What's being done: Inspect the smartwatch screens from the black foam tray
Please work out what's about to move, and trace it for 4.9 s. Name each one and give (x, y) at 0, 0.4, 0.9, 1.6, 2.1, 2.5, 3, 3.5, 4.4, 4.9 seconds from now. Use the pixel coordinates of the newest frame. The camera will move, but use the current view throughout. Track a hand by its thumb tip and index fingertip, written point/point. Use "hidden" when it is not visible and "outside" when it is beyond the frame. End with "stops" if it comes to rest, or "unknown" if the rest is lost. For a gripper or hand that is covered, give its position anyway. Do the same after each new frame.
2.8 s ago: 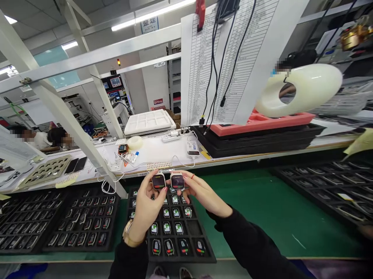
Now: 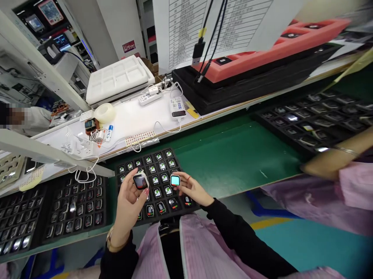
smartwatch with pale case: (140, 181) (145, 180) (147, 178) (148, 180) (149, 182) (145, 181) (147, 181) (146, 181) (55, 148) (39, 147)
smartwatch with pale case: (175, 181) (179, 178) (181, 178) (183, 180) (180, 179) (180, 185) hidden hidden (179, 191) (179, 191)
left hand: (147, 187)/(138, 169) (153, 186)/(142, 168) (154, 186)/(144, 166) (155, 188)/(144, 168) (156, 188)/(146, 168) (152, 187)/(141, 167) (156, 191)/(143, 167) (156, 193)/(143, 168) (68, 156)/(41, 130) (56, 156)/(22, 128)
right hand: (176, 186)/(174, 174) (180, 183)/(177, 172) (183, 182)/(178, 171) (183, 183)/(178, 172) (179, 186)/(177, 173) (182, 188)/(177, 180) (157, 190)/(150, 182) (152, 188)/(149, 189) unknown

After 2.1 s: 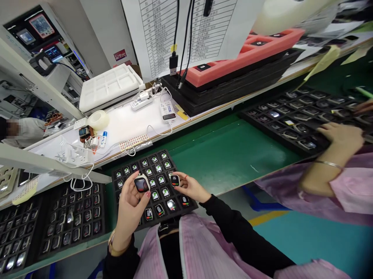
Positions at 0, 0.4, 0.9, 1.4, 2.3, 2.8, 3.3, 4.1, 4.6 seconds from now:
smartwatch with pale case: (142, 184) (139, 184) (139, 184) (138, 184) (47, 158) (31, 158) (56, 163) (133, 189) (133, 189)
smartwatch with pale case: (175, 181) (177, 186) hidden hidden (177, 190) stops
left hand: (149, 190)/(138, 172) (144, 190)/(134, 171) (148, 193)/(135, 171) (148, 195)/(136, 172) (60, 165)/(33, 142) (48, 165)/(15, 142) (69, 167)/(48, 147) (143, 196)/(128, 172) (142, 196)/(129, 173)
right hand: (175, 187)/(172, 174) (178, 190)/(173, 182) (148, 191)/(140, 184) (144, 190)/(141, 192) unknown

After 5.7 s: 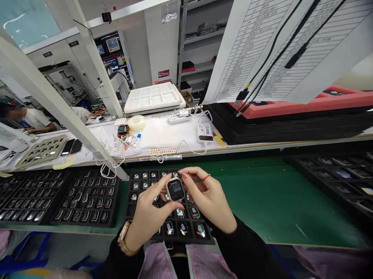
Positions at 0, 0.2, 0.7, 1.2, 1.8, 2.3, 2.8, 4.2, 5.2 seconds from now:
smartwatch with pale case: (175, 190) (174, 190) (170, 191) (172, 196) (147, 195) (133, 206) stops
smartwatch with pale case: (145, 210) (145, 210) (145, 210) (145, 210) (145, 210) (145, 210) (145, 210) (153, 212) (154, 218)
left hand: (181, 203)/(170, 174) (178, 201)/(172, 174) (168, 199)/(167, 177) (172, 203)/(169, 180) (148, 202)/(144, 187) (137, 212)/(133, 202) (138, 208)/(134, 202) (152, 211)/(152, 201) (162, 220)/(155, 201)
right hand: (181, 176)/(177, 177) (177, 180)/(168, 179) (167, 199)/(164, 185) (174, 202)/(168, 187) (172, 209)/(166, 201) unknown

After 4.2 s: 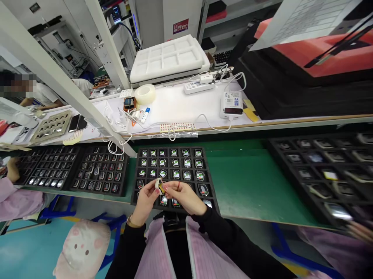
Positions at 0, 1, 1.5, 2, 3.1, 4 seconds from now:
smartwatch with pale case: (159, 186) (161, 191) (163, 190) (169, 183) (190, 182) hidden
smartwatch with pale case: (189, 187) (189, 187) (188, 187) (189, 181) (223, 190) (217, 195)
left hand: (160, 189)/(160, 179) (171, 198)/(164, 180) (172, 193)/(164, 181) (178, 187)/(172, 174) (204, 188)/(204, 177) unknown
right hand: (164, 187)/(162, 187) (187, 177)/(183, 179) (188, 182)/(188, 186) (189, 175)/(185, 175) (218, 190)/(209, 178) (214, 203)/(202, 171)

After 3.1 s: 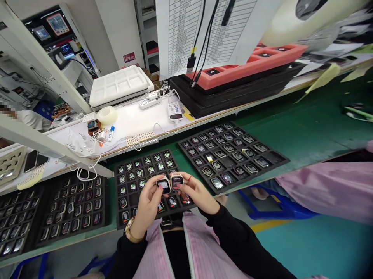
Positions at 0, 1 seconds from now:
smartwatch with pale case: (177, 182) (169, 187)
right hand: (174, 184)/(170, 176) (168, 195)/(159, 173)

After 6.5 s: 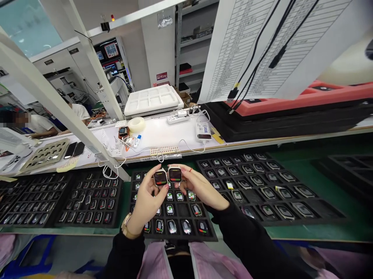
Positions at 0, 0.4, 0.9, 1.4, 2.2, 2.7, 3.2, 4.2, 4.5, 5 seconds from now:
smartwatch with pale case: (160, 178) (158, 177) (162, 176) (162, 178) (160, 178) (152, 191) (148, 207) (149, 192) hidden hidden
smartwatch with pale case: (175, 174) (173, 173) (175, 174) (176, 176) (172, 175) (179, 193) (183, 207) (185, 202) stops
left hand: (168, 185)/(159, 166) (167, 183)/(156, 164) (169, 183)/(159, 164) (168, 182)/(162, 165) (163, 179)/(160, 167) (156, 196)/(152, 183) (149, 212)/(149, 201) (157, 204)/(157, 197) unknown
right hand: (179, 169)/(168, 166) (177, 168)/(165, 164) (178, 175)/(168, 165) (178, 176)/(169, 167) (171, 178)/(166, 168) (177, 199)/(176, 184) (183, 213)/(181, 201) unknown

